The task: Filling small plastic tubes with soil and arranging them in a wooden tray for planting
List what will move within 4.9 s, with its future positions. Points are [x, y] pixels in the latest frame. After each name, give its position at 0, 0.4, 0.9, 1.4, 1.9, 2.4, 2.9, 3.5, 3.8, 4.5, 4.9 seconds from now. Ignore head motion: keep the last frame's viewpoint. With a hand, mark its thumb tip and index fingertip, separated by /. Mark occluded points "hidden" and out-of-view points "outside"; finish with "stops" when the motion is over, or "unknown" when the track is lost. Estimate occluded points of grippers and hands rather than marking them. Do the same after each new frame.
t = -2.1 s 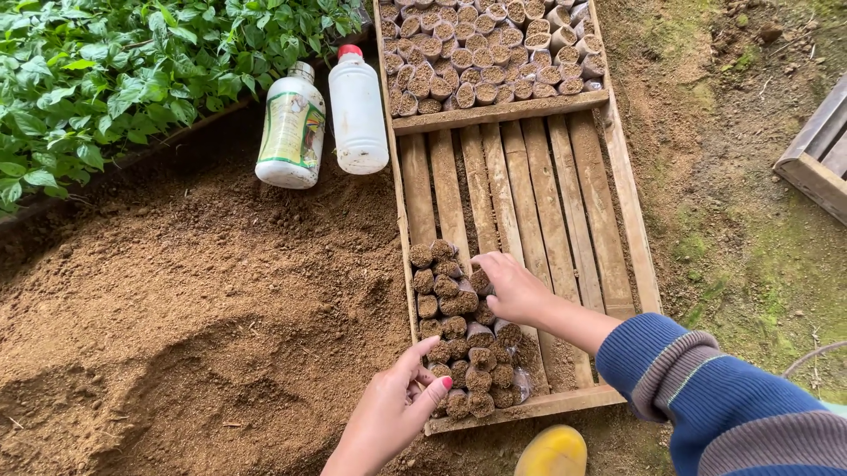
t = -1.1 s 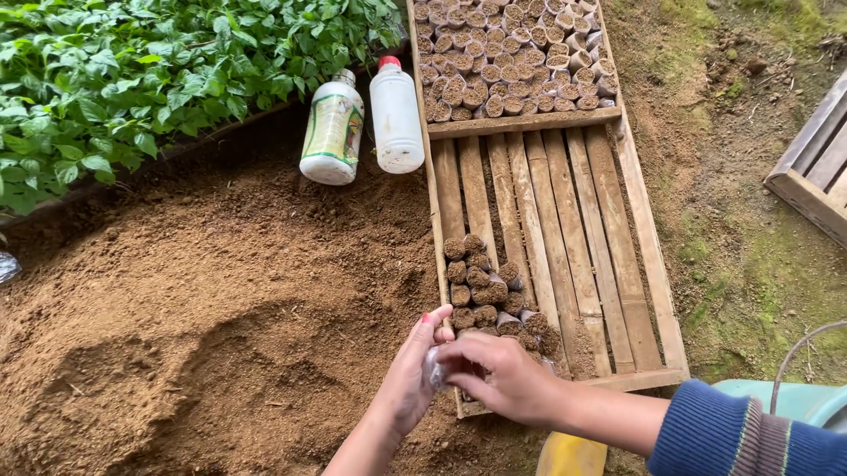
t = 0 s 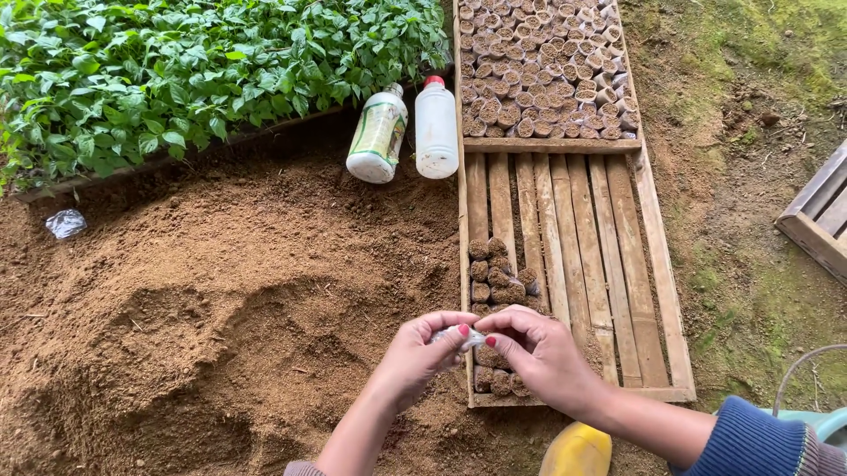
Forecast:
small clear plastic tube: [464, 337] [462, 324] [447, 333] [422, 324] [389, 325] [372, 319] [333, 305] [317, 327] [310, 338] [323, 315] [319, 308]
left hand: [467, 332]/[475, 323] [444, 317]/[448, 317] [428, 314]/[433, 328] [409, 309]/[393, 302] [365, 305]/[366, 305] [362, 320]/[354, 326] [311, 322]/[322, 323] [293, 331]/[311, 331] [282, 335]/[308, 335] [303, 327]/[323, 329] [312, 314]/[318, 304]
right hand: [490, 344]/[474, 331] [492, 337]/[481, 321] [462, 359]/[456, 319] [434, 330]/[436, 333] [401, 320]/[403, 333] [390, 323]/[392, 324] [354, 295]/[354, 299] [350, 369]/[350, 361] [352, 295]/[352, 297] [326, 318]/[329, 290] [327, 325]/[330, 296]

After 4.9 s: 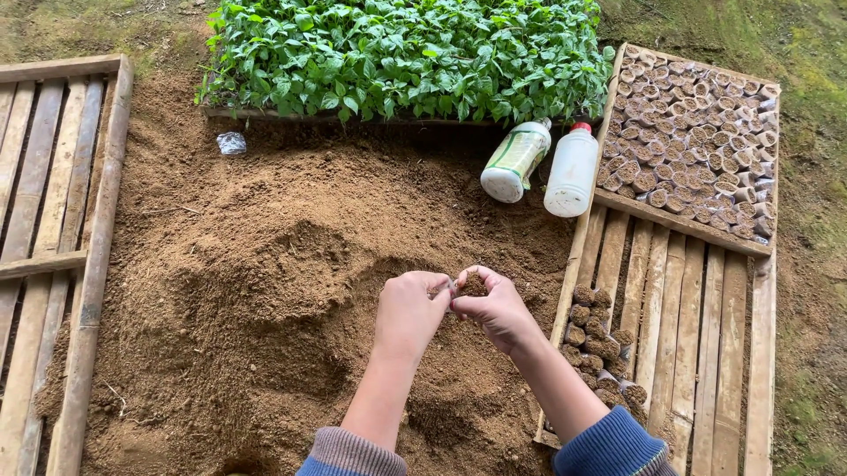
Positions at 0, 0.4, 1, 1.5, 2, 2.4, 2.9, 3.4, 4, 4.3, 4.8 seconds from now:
small clear plastic tube: [450, 291] [457, 307] [466, 312] [457, 306] [438, 284] [441, 290] [452, 290] [452, 289] [456, 332] [446, 371] outside
left hand: [448, 294]/[453, 288] [448, 316]/[459, 300] [455, 319]/[462, 321] [453, 323]/[465, 311] [435, 319]/[450, 302] [423, 305]/[442, 284] [448, 315]/[456, 285] [448, 313]/[457, 295] [456, 358]/[463, 337] [447, 394]/[446, 379] outside
right hand: [448, 309]/[459, 284] [495, 249]/[493, 257] [499, 244]/[489, 260] [490, 249]/[479, 265] [467, 317]/[449, 290] [439, 297]/[440, 282] [473, 297]/[457, 268] [480, 295]/[469, 291] [424, 384]/[419, 358] [414, 376]/[435, 377] [509, 433]/outside

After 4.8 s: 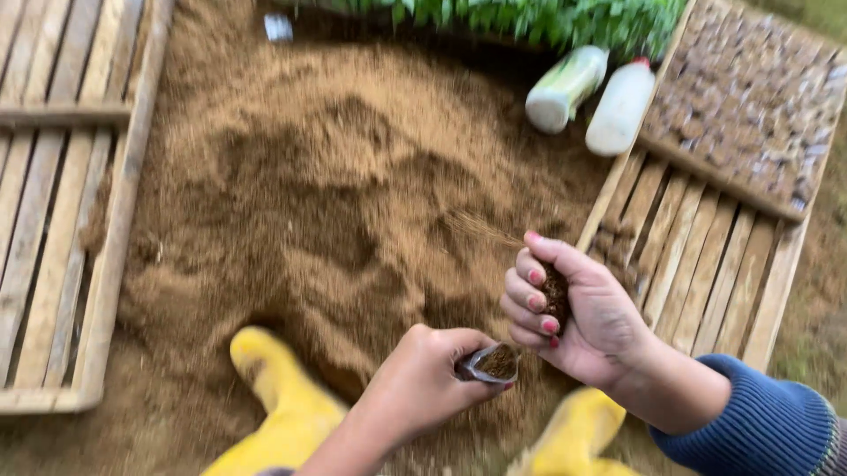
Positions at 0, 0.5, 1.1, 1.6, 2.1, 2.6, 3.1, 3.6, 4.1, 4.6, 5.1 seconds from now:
small clear plastic tube: [494, 364] outside [526, 433] [518, 434] [486, 384] [471, 365] [482, 367] [477, 411] [493, 404] [487, 397] [478, 370]
left hand: [498, 386]/[495, 364] outside [545, 452]/[543, 430] [538, 457]/[542, 429] [475, 402]/[496, 370] [468, 388]/[486, 347] [479, 390]/[488, 362] [481, 438]/[478, 434] [492, 432]/[484, 415] [490, 425]/[489, 387] [482, 404]/[485, 367]
right hand: [535, 236]/[551, 280] [594, 394]/[623, 471] [575, 373]/[608, 431] [578, 385]/[607, 449] [502, 352]/[492, 327] [434, 338]/[439, 324] [515, 289]/[504, 306] [616, 317]/[611, 378] [560, 323]/[552, 382] [501, 380]/[526, 378] [475, 365]/[504, 351]

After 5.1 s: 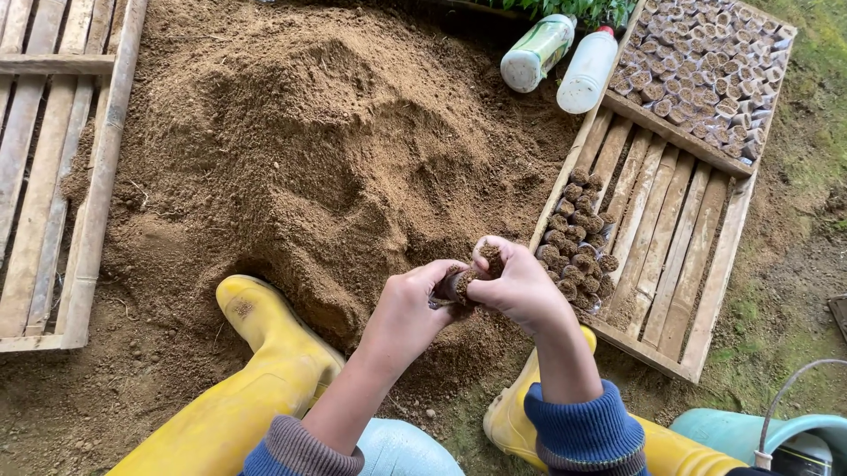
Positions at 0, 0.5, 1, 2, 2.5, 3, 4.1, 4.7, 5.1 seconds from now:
small clear plastic tube: [462, 286] [466, 288] [468, 285] [452, 283] [461, 283] [452, 290] [499, 360] outside outside
left hand: [467, 311]/[469, 276] [473, 304]/[473, 270] [471, 311]/[469, 278] [445, 308]/[457, 267] [455, 305]/[457, 272] [450, 308]/[453, 267] [491, 386]/[509, 312] [518, 389]/[529, 374] [523, 429]/[516, 430]
right hand: [458, 288]/[486, 271] [466, 293]/[487, 270] [487, 242]/[513, 244] [441, 259]/[443, 244] [512, 215]/[495, 229] [528, 298]/[436, 234] [511, 384]/[493, 378] outside outside

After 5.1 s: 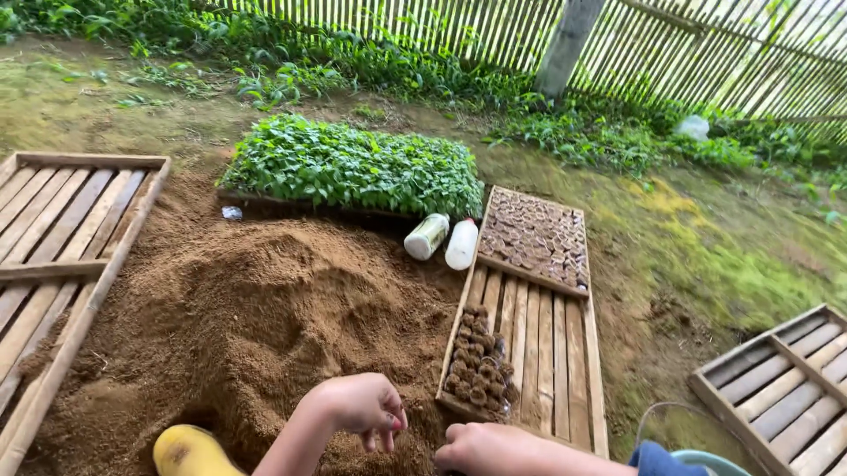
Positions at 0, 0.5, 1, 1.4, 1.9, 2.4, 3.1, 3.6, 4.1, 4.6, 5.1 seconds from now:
small clear plastic tube: [447, 469] [446, 445] [480, 362] [495, 369] [499, 372] [483, 359] [482, 347] [470, 343] stops
small clear plastic tube: hidden hidden hidden hidden hidden hidden hidden [432, 346] [412, 341] [391, 322] [389, 318]
left hand: [399, 434]/[399, 442] [379, 390]/[368, 391] [367, 433]/[375, 423] [404, 436]/[403, 440] [463, 411]/[460, 420] [471, 402]/[469, 412] [445, 358]/[470, 354] [426, 354]/[433, 312] [403, 323]/[400, 311] [374, 317]/[382, 296] [377, 325]/[383, 296]
right hand: outside/[447, 474] [449, 441]/[456, 450] [487, 374]/[479, 377] [498, 370]/[494, 369] [505, 371]/[500, 369] [492, 356]/[481, 351] [496, 343]/[480, 335] [437, 352]/[429, 341] [422, 347]/[415, 339] [402, 341]/[400, 322] [398, 339]/[394, 314]

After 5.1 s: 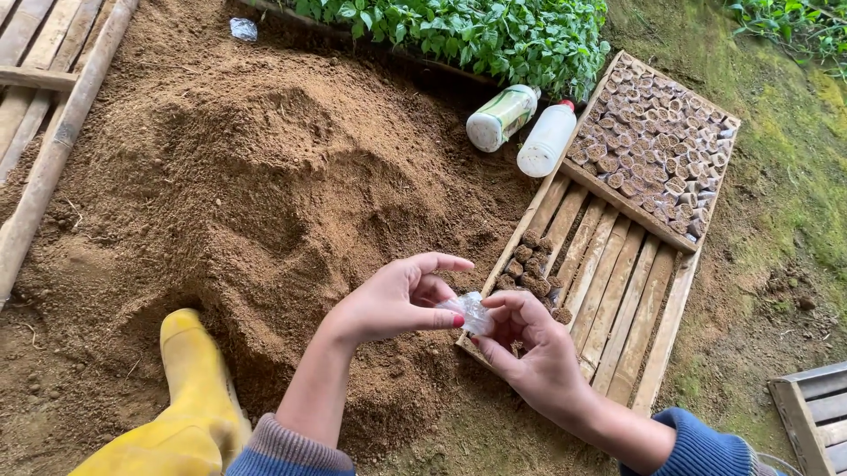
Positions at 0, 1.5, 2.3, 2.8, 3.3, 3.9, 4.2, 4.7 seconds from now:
small clear plastic tube: [472, 313] [450, 321] [423, 295] [402, 291] [411, 285] [423, 295] [421, 290] [409, 283]
left hand: [453, 327]/[469, 269] [432, 316]/[450, 311] [396, 300]/[415, 296] [382, 302]/[393, 306] [400, 289]/[407, 286] [407, 300]/[412, 301] [400, 293]/[414, 288] [401, 289]/[415, 280]
right hand: [479, 345]/[480, 309] [480, 308]/[463, 284] [369, 317]/[377, 308] [406, 276]/[404, 291] [471, 220]/[465, 246] [477, 214]/[468, 246] [474, 215]/[467, 248] [469, 216]/[465, 240]

